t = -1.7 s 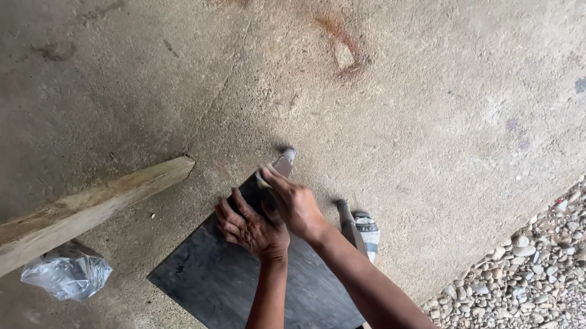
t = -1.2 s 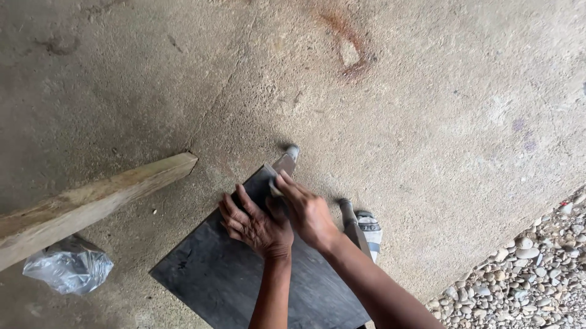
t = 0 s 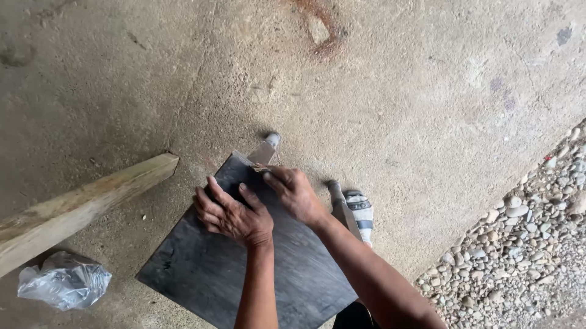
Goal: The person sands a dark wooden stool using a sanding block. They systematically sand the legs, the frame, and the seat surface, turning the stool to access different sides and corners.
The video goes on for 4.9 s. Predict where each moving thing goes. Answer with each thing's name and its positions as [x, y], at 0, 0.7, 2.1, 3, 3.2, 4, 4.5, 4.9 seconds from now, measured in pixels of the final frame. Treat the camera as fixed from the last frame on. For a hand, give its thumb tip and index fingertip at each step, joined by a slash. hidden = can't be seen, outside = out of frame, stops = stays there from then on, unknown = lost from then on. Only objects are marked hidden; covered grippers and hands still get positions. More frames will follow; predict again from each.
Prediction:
dark wooden stool: [252, 256] [257, 257] [243, 246] [239, 257] [236, 254] [248, 243] stops
sandpaper-wrapped yellow sanding block: [266, 172] [268, 181] [318, 227] [297, 222] [273, 208] [346, 257] [347, 268] [329, 249]
left hand: [243, 183]/[208, 177] [242, 184]/[209, 180] [269, 207]/[236, 200] [270, 210]/[236, 204] [265, 209]/[233, 205] [255, 214]/[222, 207] [252, 212]/[219, 205] [250, 208]/[217, 201]
right hand: [271, 181]/[267, 169] [279, 198]/[271, 175] [320, 238]/[313, 219] [311, 238]/[295, 212] [275, 221]/[271, 198] [347, 266]/[342, 249] [346, 276]/[342, 256] [333, 257]/[330, 242]

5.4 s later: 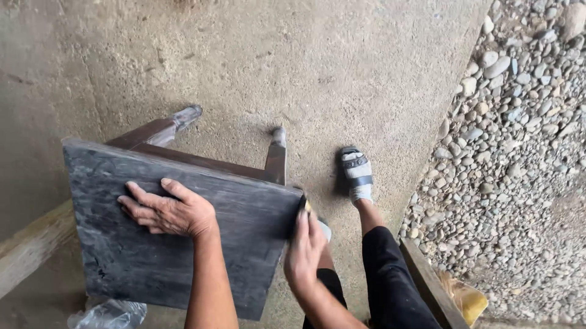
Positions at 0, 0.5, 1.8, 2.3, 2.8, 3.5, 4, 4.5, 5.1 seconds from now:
dark wooden stool: [183, 224] [189, 218] [185, 219] [176, 218] [163, 217] [159, 212] [148, 234] [143, 247] [125, 274]
sandpaper-wrapped yellow sanding block: [304, 210] [302, 218] [281, 185] [265, 187] [313, 177] [275, 158] [268, 182] [267, 193] [228, 194]
left hand: [166, 175]/[128, 182] [170, 170]/[133, 176] [169, 178]/[132, 185] [164, 181]/[127, 188] [156, 188]/[117, 195] [160, 190]/[120, 196] [162, 198]/[122, 206] [156, 208]/[117, 214] [157, 209]/[111, 216]
right hand: [299, 216]/[296, 209] [301, 221]/[309, 200] [286, 195]/[278, 178] [276, 197]/[259, 178] [317, 185]/[311, 179] [285, 164]/[270, 156] [273, 186]/[262, 181] [288, 183]/[266, 188] [232, 189]/[218, 188]

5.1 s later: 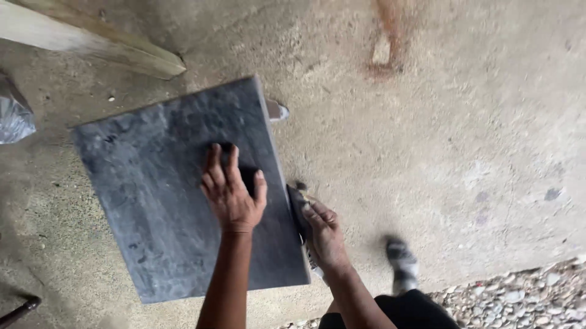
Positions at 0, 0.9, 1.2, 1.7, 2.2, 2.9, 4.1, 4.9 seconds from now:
dark wooden stool: [197, 190] [135, 231] [127, 270] [73, 222] outside outside outside outside
sandpaper-wrapped yellow sanding block: [300, 206] [279, 130] [171, 125] [112, 86] outside outside outside outside
left hand: [258, 170]/[232, 146] [200, 199]/[161, 194] [170, 233]/[129, 234] [89, 210]/[61, 219] [84, 296]/outside [31, 313]/outside [21, 325]/outside outside
right hand: [307, 206]/[297, 193] [291, 134]/[271, 123] [194, 129]/[154, 124] [140, 100]/[111, 113] outside outside outside outside

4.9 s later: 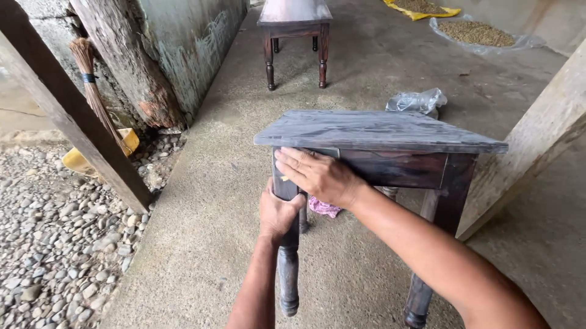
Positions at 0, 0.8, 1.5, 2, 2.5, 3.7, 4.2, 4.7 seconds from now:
dark wooden stool: [371, 174] [372, 167] [381, 161] [374, 166] [385, 171] [361, 171] stops
sandpaper-wrapped yellow sanding block: [305, 164] [308, 154] [322, 150] [382, 160] [485, 165] [461, 168] [471, 171] [465, 220]
left hand: [303, 196]/[290, 181] [305, 190]/[287, 176] [310, 190]/[290, 178] [312, 188]/[289, 172] [319, 193]/[303, 180] [305, 202]/[291, 189] stops
right hand: [300, 169]/[282, 163] [303, 162]/[288, 150] [309, 159]/[292, 152] [364, 165]/[353, 158] [449, 175]/[434, 167] [445, 174]/[444, 155] [456, 175]/[455, 160] [462, 224]/[463, 208]

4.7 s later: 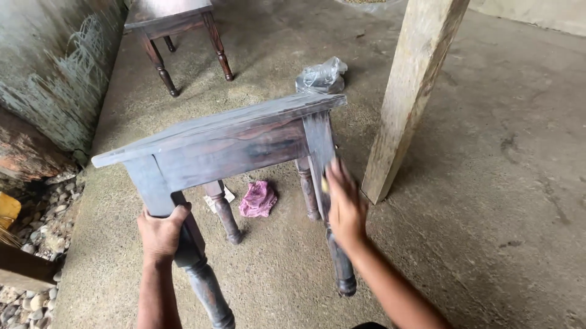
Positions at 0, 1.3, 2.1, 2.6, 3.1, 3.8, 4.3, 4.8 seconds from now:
sandpaper-wrapped yellow sanding block: [333, 181] [332, 196] [342, 256] [342, 238] [324, 234] [333, 236] [336, 228] [323, 217]
left hand: [184, 206]/[173, 199] [183, 193]/[163, 183] [182, 200]/[163, 185] [184, 201]/[170, 187] [186, 200]/[173, 183] [182, 202]/[170, 185] [181, 202]/[171, 187] [187, 197]/[180, 192]
right hand: [333, 185]/[329, 171] [309, 217]/[309, 200] [339, 274]/[323, 266] [332, 257]/[321, 244] [326, 257]/[310, 243] [336, 248]/[319, 249] [338, 242]/[318, 241] [322, 231]/[307, 231]

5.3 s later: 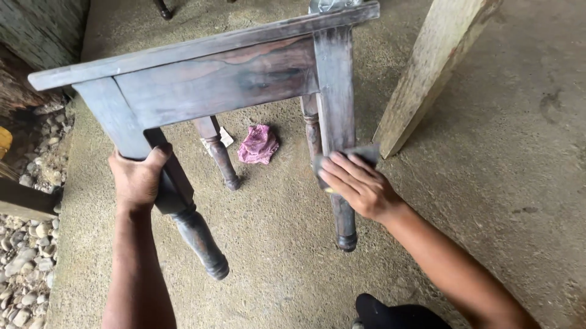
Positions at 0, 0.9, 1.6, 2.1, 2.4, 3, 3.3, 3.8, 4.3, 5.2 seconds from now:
dark wooden stool: [224, 96] [221, 97] [226, 102] [221, 103] [225, 99] [232, 102] [230, 108] [237, 112] [238, 102] [251, 68]
sandpaper-wrapped yellow sanding block: [345, 166] [343, 181] [208, 88] [188, 93] [318, 85] [297, 95] [186, 121] [174, 121] [230, 85] [198, 198]
left hand: [164, 148]/[152, 137] [154, 148]/[147, 141] [152, 154]/[134, 139] [148, 156]/[129, 140] [149, 155]/[131, 139] [158, 157]/[135, 138] [159, 157]/[142, 138] [162, 161]/[146, 142] [165, 154]/[143, 140] [210, 196]/[195, 188]
right hand: [331, 174]/[323, 170] [333, 192]/[328, 184] [201, 99]/[169, 100] [186, 103]/[155, 105] [319, 111]/[296, 111] [295, 125]/[268, 128] [194, 150]/[168, 147] [157, 141]/[139, 148] [216, 98]/[195, 93] [198, 204]/[180, 200]

